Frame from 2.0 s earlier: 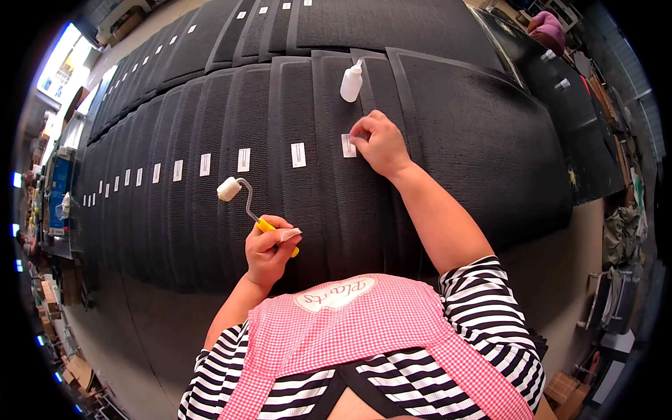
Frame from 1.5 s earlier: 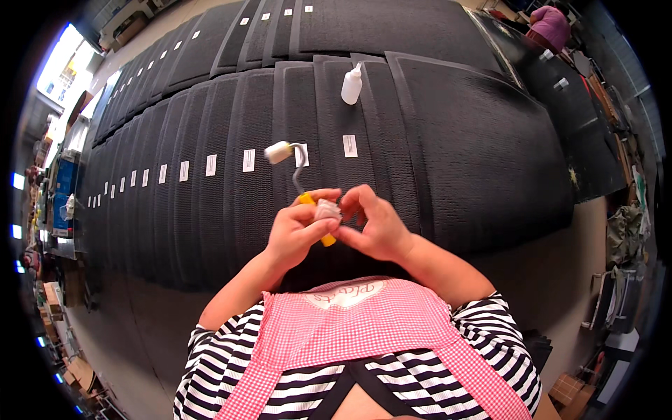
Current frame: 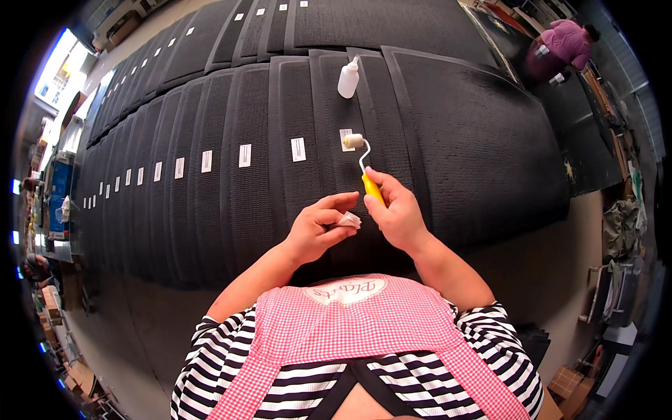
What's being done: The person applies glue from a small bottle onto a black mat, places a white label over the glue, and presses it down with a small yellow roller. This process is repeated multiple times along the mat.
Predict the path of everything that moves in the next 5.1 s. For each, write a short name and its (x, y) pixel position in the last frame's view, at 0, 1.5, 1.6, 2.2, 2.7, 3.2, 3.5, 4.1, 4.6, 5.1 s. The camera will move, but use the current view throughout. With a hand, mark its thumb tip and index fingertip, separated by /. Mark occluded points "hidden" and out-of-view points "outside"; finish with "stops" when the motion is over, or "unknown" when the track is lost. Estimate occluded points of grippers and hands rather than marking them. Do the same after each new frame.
small roller with yellow handle: (365, 176) (355, 168) (333, 182) (277, 214) (276, 214) (275, 215) (274, 214) (273, 214) (272, 214) hidden
white plastic glue bottle: (349, 80) (349, 80) (349, 80) (352, 77) (431, 122) (425, 117) (419, 111) (419, 113) (422, 123) (429, 116)
small stack of white labels: (350, 220) (337, 204) (339, 209) (301, 232) (301, 233) (300, 234) (299, 233) (299, 233) (298, 233) hidden
left hand: (352, 232)/(356, 226) (342, 217)/(348, 215) (342, 217)/(351, 214) (313, 237)/(313, 235) stops
right hand: (367, 197)/(366, 173) (355, 200)/(368, 179) (338, 215)/(353, 198) (343, 87)/(356, 77) (428, 122)/(428, 118) (412, 114)/(410, 118) (406, 107)/(404, 113) (405, 110)/(404, 114) (407, 122)/(406, 125) (416, 110)/(414, 115)

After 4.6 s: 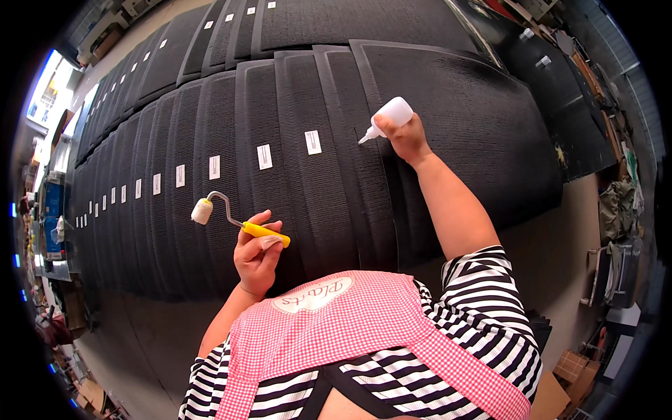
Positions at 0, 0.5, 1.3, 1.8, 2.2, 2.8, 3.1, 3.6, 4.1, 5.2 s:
small roller with yellow handle: (243, 225) hidden hidden (243, 226) (243, 226) (243, 226) (242, 226) (234, 232) (259, 217) (244, 225)
white plastic glue bottle: (390, 118) (398, 109) (398, 111) (401, 121) (395, 123) (402, 111) (391, 107) (380, 100) (401, 112) (396, 115)
small stack of white labels: (269, 241) hidden hidden (270, 242) (270, 242) (270, 241) (270, 242) (267, 245) (282, 232) (270, 241)
right hand: (376, 117)/(376, 121) (386, 104)/(385, 109) (386, 108)/(386, 111) (389, 118)/(388, 121) (382, 121)/(382, 124) (390, 105)/(387, 107) (378, 104)/(378, 109) (381, 99)/(378, 102) (395, 107)/(395, 106) (386, 110)/(385, 112)

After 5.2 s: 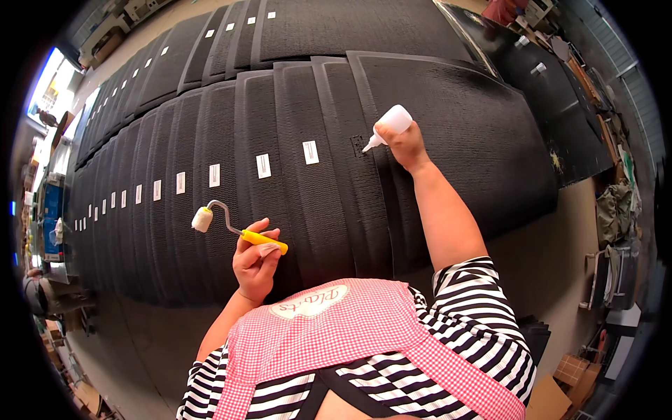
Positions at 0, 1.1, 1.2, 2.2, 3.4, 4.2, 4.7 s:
small roller with yellow handle: (243, 233) (258, 224) (257, 225) (253, 226) (274, 198) (283, 197) (270, 198)
white plastic glue bottle: (391, 125) (326, 91) (323, 90) (318, 90) (309, 95) stops
small stack of white labels: (268, 249) (282, 239) (282, 241) (277, 240) (296, 213) (305, 208) (298, 211)
white printed label: hidden hidden hidden hidden hidden (316, 205) (351, 196)
left hand: (278, 250)/(279, 250) (291, 245)/(290, 239) (291, 246)/(290, 240) (287, 244)/(288, 238) (297, 225)/(308, 220) (302, 213)/(311, 200) (295, 212)/(302, 203)
right hand: (381, 120)/(380, 122) (320, 88)/(312, 83) (319, 89)/(310, 84) (315, 92)/(304, 87) (311, 216)/(310, 214) (322, 205)/(320, 202) (347, 190)/(337, 181)

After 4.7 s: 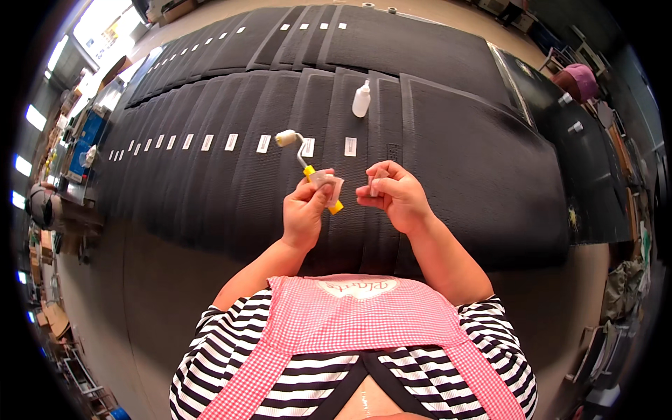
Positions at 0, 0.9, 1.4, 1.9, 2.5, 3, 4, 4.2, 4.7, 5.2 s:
small roller with yellow handle: (309, 170) (304, 183) (303, 185) (303, 184) (306, 184) (385, 193) (404, 184) (397, 182) (393, 170) (395, 178)
small stack of white labels: (329, 188) (323, 205) (323, 207) (322, 206) (324, 206) (382, 217) (380, 231) stops
white printed label: (376, 185) (394, 168) (390, 155) stops
left hand: (326, 187)/(334, 183) (326, 207)/(330, 206) (326, 209)/(328, 207) (325, 209)/(327, 207) (328, 209)/(331, 208) (380, 216)/(386, 218) (377, 236)/(381, 231) stops
right hand: (374, 179)/(368, 171) (401, 165)/(400, 164) (394, 151)/(395, 152) (392, 150)/(394, 148) (393, 165)/(395, 165) (380, 220)/(397, 191) (402, 203)/(409, 179) (397, 201)/(402, 179) (390, 185)/(398, 164) (394, 193)/(398, 171)

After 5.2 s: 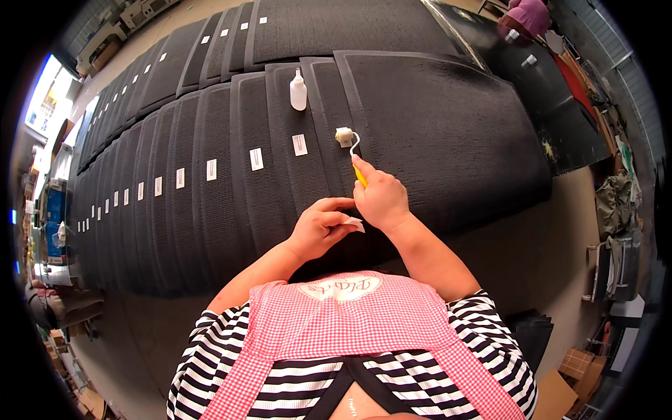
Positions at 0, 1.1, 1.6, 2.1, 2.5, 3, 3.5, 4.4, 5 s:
small roller with yellow handle: (355, 164) (353, 158) (351, 153) (362, 152) (358, 173) (369, 169) (361, 179) (314, 187) (260, 220)
small stack of white labels: (355, 224) (355, 224) (353, 223) (353, 222) (354, 223) (355, 223) (354, 224) (335, 216) (294, 228)
left hand: (353, 229)/(353, 224) (352, 228)/(354, 223) (352, 228)/(354, 222) (352, 228)/(353, 223) (352, 229)/(353, 224) (353, 229)/(354, 224) (352, 229)/(353, 224) (335, 219)/(343, 217) (299, 230)/(300, 228)
right hand: (358, 180)/(357, 155) (355, 174)/(352, 146) (354, 168)/(351, 143) (365, 171)/(365, 144) (362, 195)/(361, 167) (371, 191)/(370, 162) (366, 197)/(364, 172) (324, 216)/(338, 194) (294, 98)/(304, 89)

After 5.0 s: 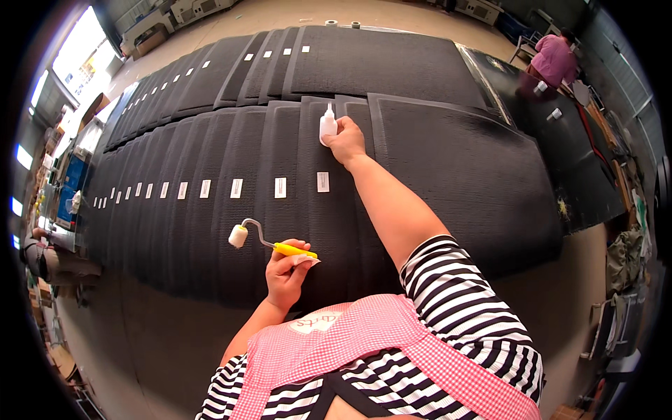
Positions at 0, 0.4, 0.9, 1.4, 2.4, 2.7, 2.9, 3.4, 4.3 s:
white plastic glue bottle: (328, 126) (437, 161) (419, 162) (426, 157) (427, 164) (428, 169) (428, 171) (436, 160) (438, 174)
right hand: (323, 135)/(334, 127) (438, 160)/(434, 159) (408, 167)/(413, 162) (414, 158)/(410, 160) (415, 164)/(412, 166) (416, 170)/(413, 172) (417, 172)/(414, 173) (425, 159)/(421, 161) (426, 174)/(422, 176)

